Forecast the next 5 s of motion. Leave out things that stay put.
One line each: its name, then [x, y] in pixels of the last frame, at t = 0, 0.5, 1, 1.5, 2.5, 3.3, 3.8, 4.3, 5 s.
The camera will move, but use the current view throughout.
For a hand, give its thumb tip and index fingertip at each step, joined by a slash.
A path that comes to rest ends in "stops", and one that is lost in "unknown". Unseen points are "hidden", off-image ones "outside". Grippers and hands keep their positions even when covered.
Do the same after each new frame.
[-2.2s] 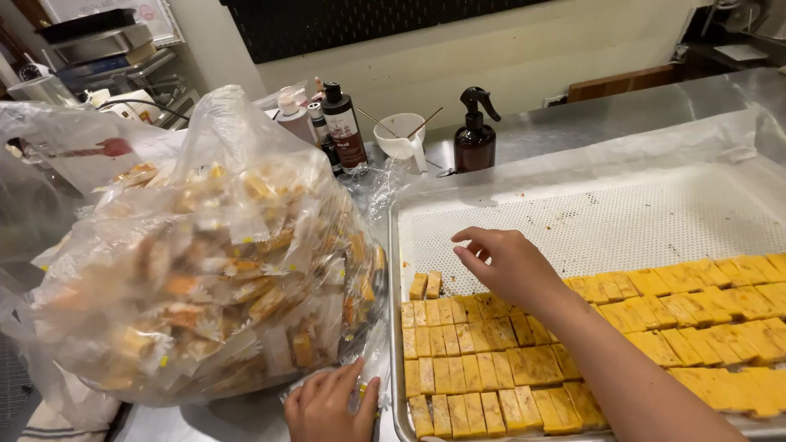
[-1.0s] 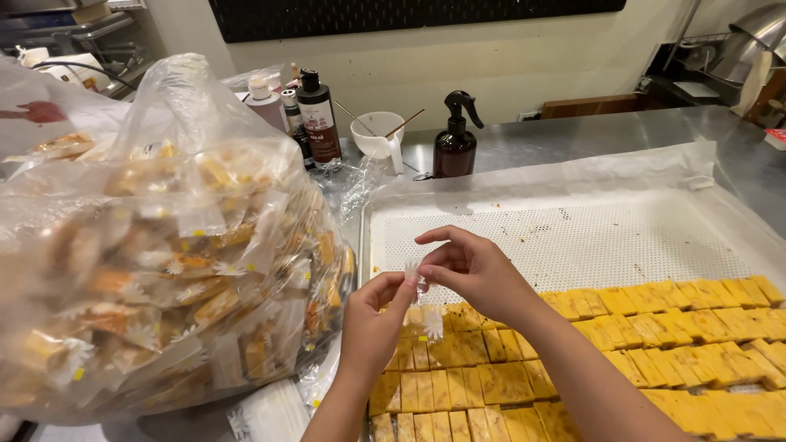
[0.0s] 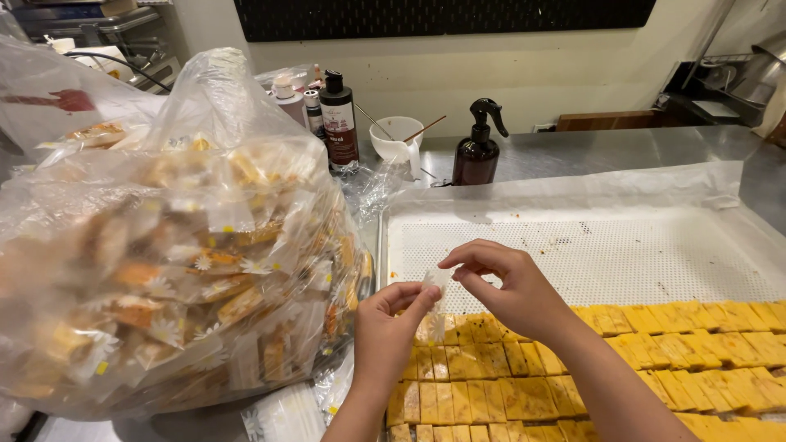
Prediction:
clear daisy-print wrapper: [431, 307] [437, 297] [428, 288] [420, 279] [421, 277] [421, 279] [423, 280] [424, 281] [435, 285]
yellow pastry bar: [424, 299] [424, 299] [424, 299] [424, 299] [438, 285] [448, 258] [453, 254] [456, 263] [457, 272]
left hand: [439, 290]/[436, 291] [436, 290]/[423, 279] [432, 297]/[424, 279] [418, 292]/[415, 290] [424, 287]/[415, 284] [432, 292]/[420, 293] [433, 293]/[422, 293] [432, 294]/[424, 293] [437, 295]/[436, 291]
right hand: [459, 272]/[441, 271] [449, 293]/[437, 294] [449, 301]/[427, 286] [451, 285]/[430, 276] [454, 296]/[443, 280] [463, 256]/[451, 253] [472, 256]/[454, 253] [471, 264]/[459, 250] [467, 272]/[460, 253]

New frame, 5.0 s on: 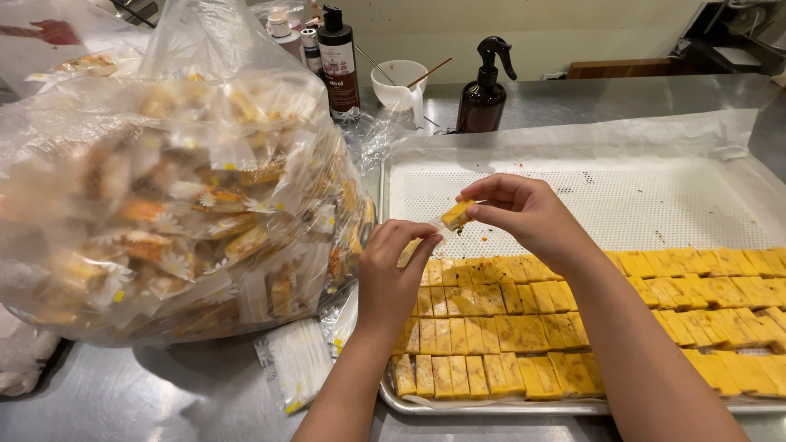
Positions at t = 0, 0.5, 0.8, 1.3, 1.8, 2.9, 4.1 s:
clear daisy-print wrapper: [436, 227] [437, 245] [448, 273] [437, 255] stops
yellow pastry bar: [458, 215] [450, 223] [451, 228] [443, 231] [438, 223] [442, 231] [439, 234]
left hand: [438, 236]/[437, 232] [439, 234]/[435, 230] [444, 237]/[430, 224] [456, 256]/[429, 239] [438, 239]/[439, 231] [436, 241]/[443, 232] [438, 234]/[443, 225]
right hand: [469, 215]/[462, 197] [459, 226]/[453, 204] [457, 223]/[453, 204] [451, 222]/[447, 206] [454, 218]/[448, 200] [454, 225]/[448, 217] [467, 223]/[442, 217]

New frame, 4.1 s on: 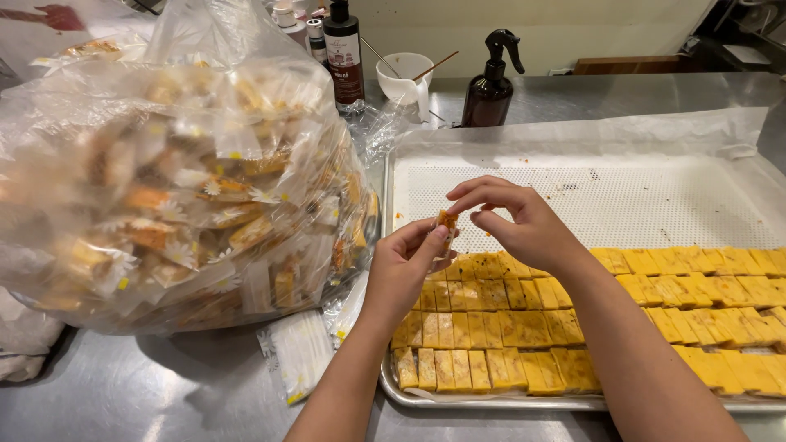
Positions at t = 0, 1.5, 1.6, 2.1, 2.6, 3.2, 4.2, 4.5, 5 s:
clear daisy-print wrapper: [443, 243] [444, 245] [444, 245] [445, 246] [427, 222] [438, 237] [434, 222] stops
yellow pastry bar: [446, 227] [446, 232] [445, 232] [445, 244] [436, 217] [447, 232] [441, 222] stops
left hand: [444, 228]/[449, 218] [448, 226]/[451, 219] [447, 227]/[450, 220] [448, 228]/[456, 221] [444, 233]/[415, 192] [458, 247]/[447, 214] [425, 222]/[433, 206] stops
right hand: [474, 216]/[448, 211] [484, 216]/[450, 215] [482, 218]/[448, 217] [470, 229]/[449, 236] [465, 205]/[460, 206] [468, 196]/[457, 221] [465, 205]/[460, 216] [471, 198]/[465, 212] [469, 199]/[458, 215]

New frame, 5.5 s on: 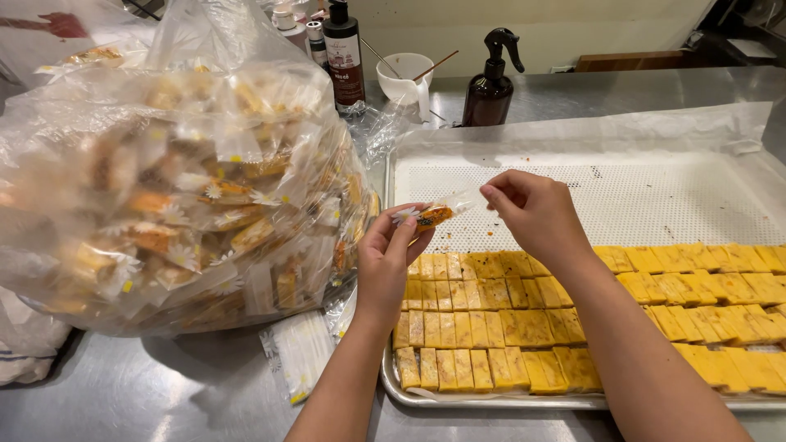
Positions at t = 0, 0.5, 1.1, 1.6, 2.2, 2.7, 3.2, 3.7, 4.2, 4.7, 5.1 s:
clear daisy-print wrapper: [437, 212] [433, 214] [434, 215] [432, 215] [429, 210] [421, 207] [326, 166] hidden hidden hidden hidden
yellow pastry bar: [431, 217] [428, 217] [434, 216] [431, 218] [424, 214] [415, 212] [330, 161] hidden hidden hidden hidden
clear daisy-print wrapper: hidden hidden hidden hidden hidden hidden hidden hidden hidden [328, 335] [455, 193]
left hand: [412, 219]/[422, 205] [402, 220]/[417, 207] [410, 220]/[423, 208] [409, 218]/[424, 212] [401, 217]/[412, 203] [392, 220]/[404, 199] [330, 196]/[312, 155] outside [305, 358]/[287, 332] [328, 323]/[313, 289] [448, 222]/[469, 202]
right hand: [487, 193]/[483, 194] [493, 199]/[477, 187] [487, 226]/[457, 210] [483, 229]/[453, 214] [489, 199]/[483, 190] [483, 218]/[478, 210] [488, 214]/[481, 210] [464, 225]/[459, 224] [463, 229]/[457, 222] [461, 215]/[455, 221] [485, 183]/[467, 184]

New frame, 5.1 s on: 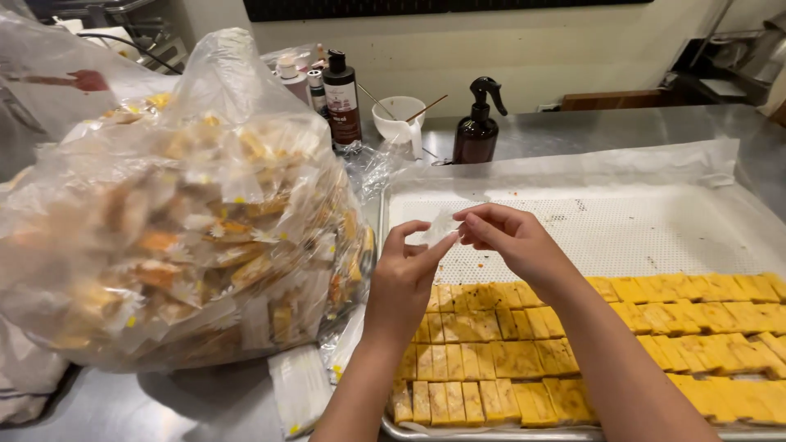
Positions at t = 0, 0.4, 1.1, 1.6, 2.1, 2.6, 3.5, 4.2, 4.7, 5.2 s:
clear daisy-print wrapper: [441, 228] [444, 271] [437, 279] [427, 265] [431, 272] [441, 242] [436, 244] [427, 249] [398, 241] [390, 239]
left hand: [435, 255]/[453, 236] [450, 273]/[442, 241] [427, 260]/[410, 243] [431, 259]/[412, 236] [432, 256]/[421, 232] [401, 244]/[410, 228] [427, 256]/[431, 273] [427, 259]/[418, 261] [388, 246]/[384, 249] [386, 246]/[378, 249]
right hand: [469, 219]/[453, 220] [455, 238]/[447, 227] [459, 235]/[464, 238] [457, 253]/[437, 243] [447, 265]/[429, 258] [459, 235]/[457, 233] [454, 238]/[450, 237] [450, 257]/[435, 254] [456, 278]/[445, 274] [430, 270]/[412, 258]

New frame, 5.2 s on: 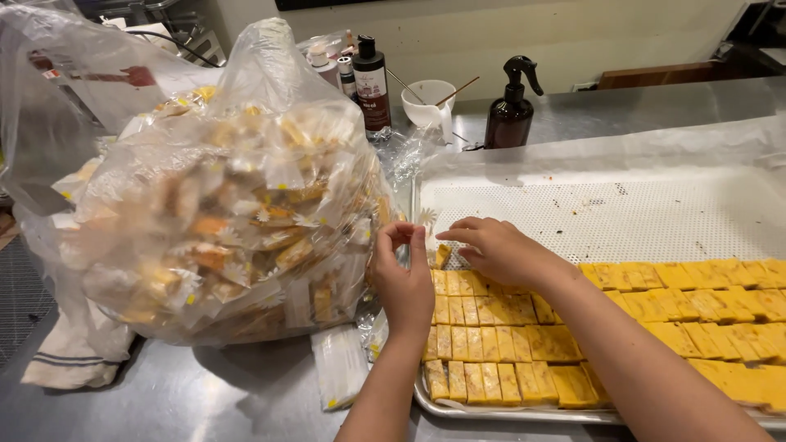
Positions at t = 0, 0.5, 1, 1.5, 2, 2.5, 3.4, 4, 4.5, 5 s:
clear daisy-print wrapper: [424, 221] [430, 217] [468, 234] [477, 235] [469, 232] [469, 249] [467, 255] [471, 255] [473, 264] [475, 262]
yellow pastry bar: [441, 255] [466, 238] [504, 212] [500, 219] [490, 225] [484, 235] [480, 240] [478, 233] [476, 239] [474, 249]
left hand: [420, 228]/[412, 231] [431, 229]/[424, 234] [468, 244]/[463, 245] [471, 243]/[468, 244] [463, 239]/[460, 239] [468, 243]/[464, 240] [468, 242]/[459, 241] [477, 247]/[472, 233] [478, 247]/[474, 236] [480, 251]/[479, 241]
right hand: [462, 252]/[445, 241] [477, 246]/[472, 232] [523, 209]/[513, 196] [518, 212]/[508, 200] [505, 229]/[499, 208] [499, 236]/[490, 216] [496, 241]/[485, 222] [500, 222]/[488, 216] [509, 234]/[485, 222] [509, 252]/[484, 244]

